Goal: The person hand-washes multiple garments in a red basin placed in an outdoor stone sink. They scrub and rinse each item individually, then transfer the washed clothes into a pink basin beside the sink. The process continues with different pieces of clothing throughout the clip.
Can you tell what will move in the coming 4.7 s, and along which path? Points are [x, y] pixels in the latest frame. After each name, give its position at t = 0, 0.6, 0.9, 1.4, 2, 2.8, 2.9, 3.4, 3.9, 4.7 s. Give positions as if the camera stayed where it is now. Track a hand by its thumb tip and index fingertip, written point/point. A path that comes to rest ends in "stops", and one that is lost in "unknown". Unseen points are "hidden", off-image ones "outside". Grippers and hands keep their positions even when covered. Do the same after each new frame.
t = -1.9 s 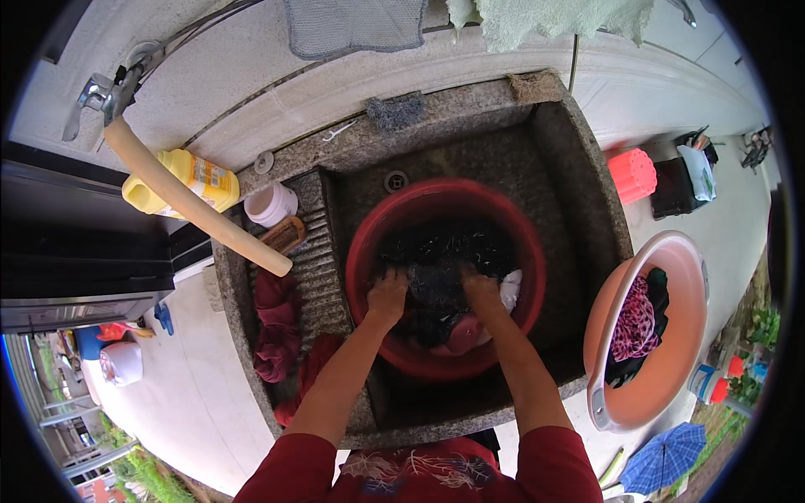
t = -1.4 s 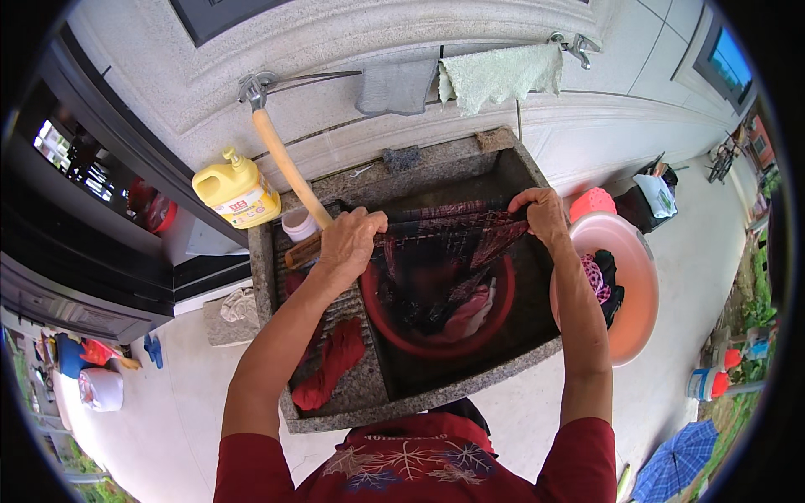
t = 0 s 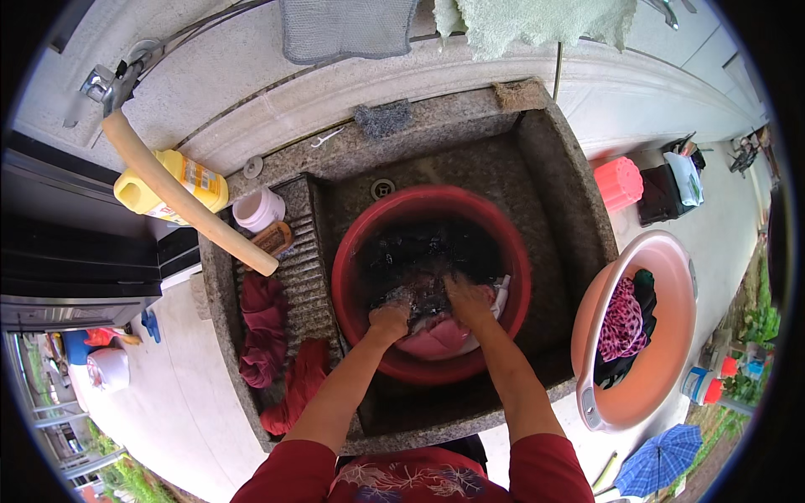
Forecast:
dark patterned garment: [425, 292] [426, 315] [368, 336] [398, 288] [419, 292] [430, 319] [418, 344] [348, 386] [445, 267] [431, 290]
left hand: [403, 322]/[406, 301] [423, 290]/[418, 272] [363, 312]/[375, 247] [354, 274]/[340, 248] [406, 324]/[410, 289] [390, 314]/[389, 306] [384, 316]/[385, 307] [363, 291]/[427, 292] [387, 293]/[408, 287] [440, 347]/[388, 275]
right hand: [456, 295]/[448, 277] [434, 335]/[457, 195] [388, 319]/[416, 246] [433, 309]/[424, 242] [428, 290]/[432, 266] [461, 301]/[437, 253] [463, 337]/[420, 267] [355, 471]/[228, 462] [502, 215]/[519, 154] [445, 251]/[430, 224]

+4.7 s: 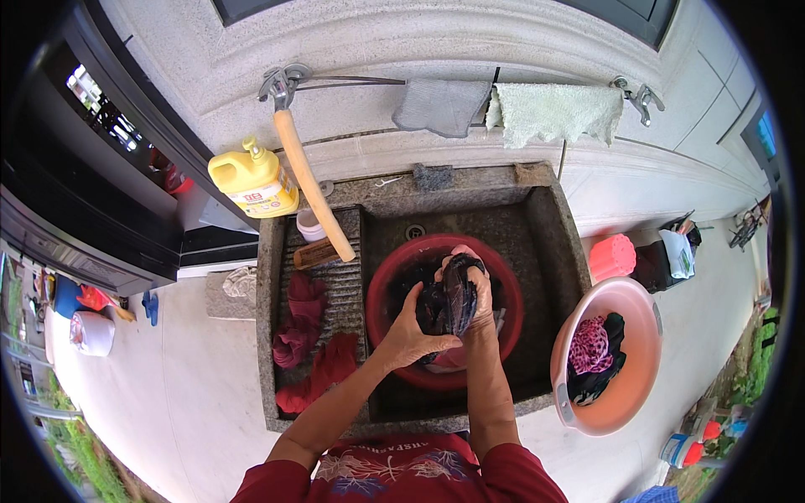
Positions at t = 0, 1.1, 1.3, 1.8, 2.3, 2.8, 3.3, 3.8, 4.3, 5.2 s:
dark patterned garment: [453, 297] [452, 325] [452, 326] [436, 311] [419, 321] [443, 334] [429, 341] [432, 351] [455, 369] [455, 334]
left hand: [454, 338]/[423, 285] [436, 352]/[428, 328] [437, 349]/[434, 324] [404, 318]/[401, 287] [431, 338]/[430, 305] [433, 392]/[449, 394] [430, 381]/[443, 382] [449, 383]/[434, 352] [465, 447]/[464, 443] [477, 374]/[470, 368]
right hand: [467, 271]/[459, 253] [440, 299]/[445, 295] [446, 305]/[445, 297] [466, 285]/[474, 280] [447, 273]/[445, 278] [424, 301]/[423, 306] [415, 318]/[415, 314] [466, 312]/[458, 318] [432, 343]/[430, 352] [430, 314]/[433, 310]

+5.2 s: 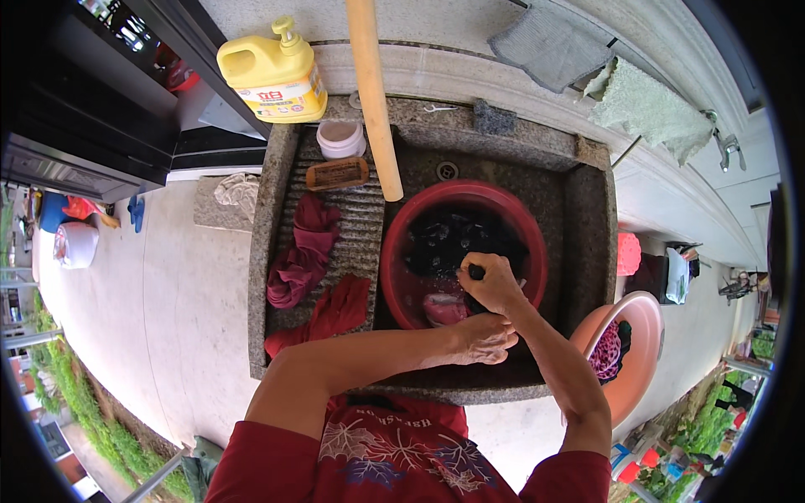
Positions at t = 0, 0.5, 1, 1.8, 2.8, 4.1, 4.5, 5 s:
dark patterned garment: [477, 299] [507, 307] [427, 318] [629, 399] [602, 377] stops
white garment: [509, 301] [509, 301] [509, 301] [509, 301] [515, 293] [478, 259] [449, 283] [444, 276]
pink garment: [444, 308] [444, 308] [444, 308] [444, 308] [467, 307] [428, 260] [407, 259] [461, 272]
left hand: [489, 348]/[484, 340] [493, 332]/[502, 317] [439, 285]/[436, 258] [442, 297]/[445, 276] [423, 308]/[421, 301] [438, 247]/[455, 256] [433, 277]/[411, 254] [411, 256]/[430, 266]
right hand: [460, 275]/[463, 270] [524, 269]/[511, 257] [442, 361]/[511, 282] [613, 422]/[660, 395] [485, 303]/[483, 291] [443, 252]/[450, 260] [471, 293]/[482, 286] [439, 302]/[446, 287]

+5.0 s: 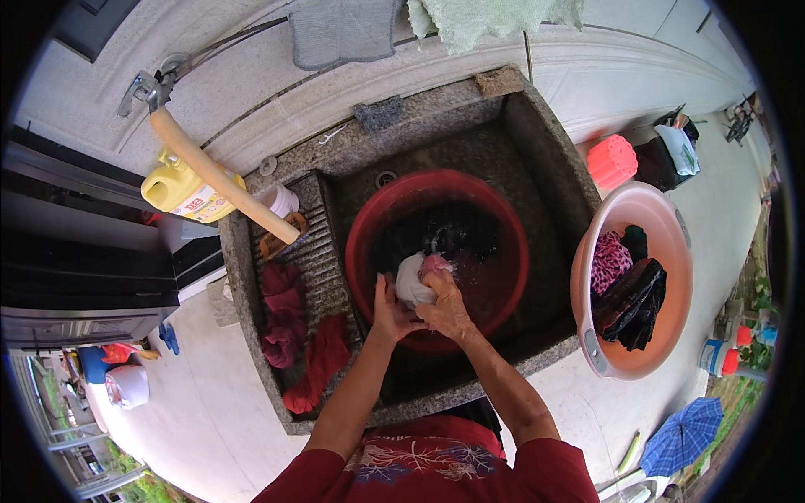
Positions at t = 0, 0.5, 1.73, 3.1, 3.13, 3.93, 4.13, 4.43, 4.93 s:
white garment: [414, 279] [421, 270] [413, 276] [377, 329] [369, 334] [435, 297] [428, 286] [433, 290] [411, 299]
pink garment: [435, 267] [382, 272] [403, 307] [395, 291] [392, 291] [396, 297] [387, 253] stops
left hand: [379, 275]/[408, 275] [378, 261]/[408, 258] [364, 261]/[408, 276] [362, 269]/[400, 269] [360, 268]/[399, 268] [384, 278]/[387, 270] [411, 296]/[388, 272] [430, 294]/[421, 295] [371, 288]/[374, 283]
right hand: [421, 306]/[422, 288] [354, 300]/[364, 304] [347, 361]/[359, 342] [376, 342]/[380, 320] [367, 352]/[371, 329] [464, 272]/[476, 273] [446, 289]/[455, 277] [444, 284]/[446, 278] [434, 293]/[432, 288]

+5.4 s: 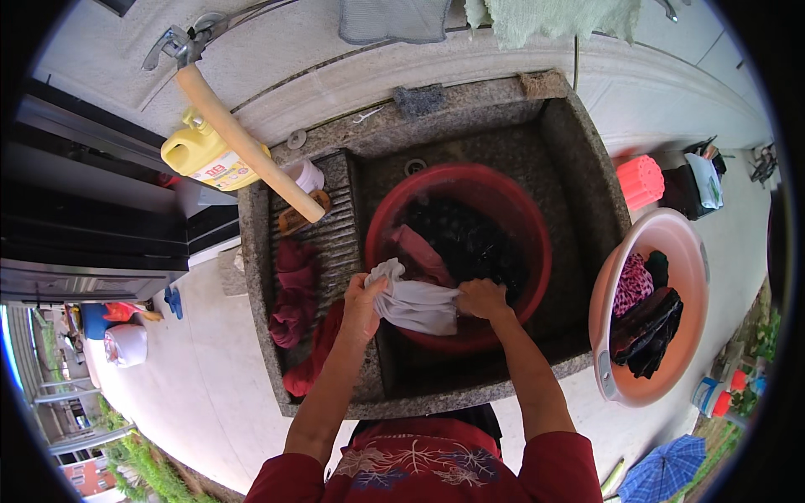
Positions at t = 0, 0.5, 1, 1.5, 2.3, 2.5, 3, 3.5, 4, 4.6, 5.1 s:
white garment: [416, 302] [441, 283] [445, 282] [435, 291] [437, 269] [438, 271] [439, 269] [435, 274] [445, 292] [447, 252] [450, 264]
left hand: [384, 278]/[378, 275] [412, 245]/[438, 251] [426, 253]/[442, 251] [423, 255]/[435, 256] [384, 252]/[383, 255] [428, 266]/[410, 258] [401, 251]/[407, 251] [423, 241]/[437, 240] [402, 256]/[419, 252] [424, 242]/[400, 241] [412, 242]/[406, 234]
right hand: [466, 299]/[459, 288] [388, 268]/[407, 276] [437, 222]/[444, 235] [417, 233]/[428, 242] [472, 225]/[484, 221] [454, 260]/[455, 242] [465, 250]/[463, 237] [420, 210]/[428, 219] [387, 265]/[396, 272] [472, 242]/[481, 226] [487, 234]/[491, 225]

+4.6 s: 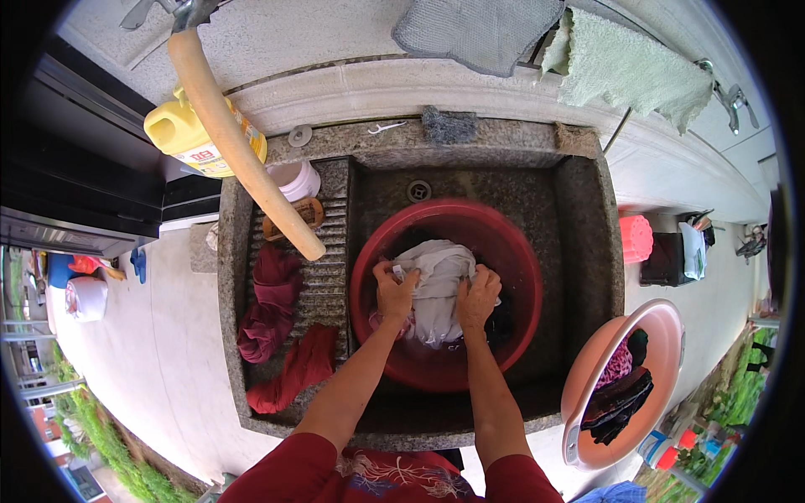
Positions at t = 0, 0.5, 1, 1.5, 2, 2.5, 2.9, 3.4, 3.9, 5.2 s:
white garment: [436, 287] [438, 300] [423, 331] [429, 318] [434, 318] [424, 309] [440, 323] [445, 309] [436, 311] [477, 339]
pink garment: [390, 324] [390, 324] [390, 324] [390, 324] [390, 324] [390, 324] [390, 324] [390, 324] [390, 324] [415, 315]
left hand: [415, 272]/[390, 264] [404, 271]/[399, 259] [420, 288]/[432, 288] [415, 269]/[440, 293] [412, 292]/[443, 309] [422, 292]/[440, 288] [430, 303]/[444, 297] [404, 296]/[409, 289] [399, 302]/[409, 311] [436, 371]/[439, 355]
right hand: [464, 281]/[477, 267] [481, 275]/[487, 268] [421, 272]/[432, 270] [439, 297]/[455, 265] [476, 291]/[466, 278] [435, 258]/[445, 260] [451, 268]/[460, 272] [492, 295]/[500, 289] [447, 313]/[451, 296] [415, 311]/[427, 294]

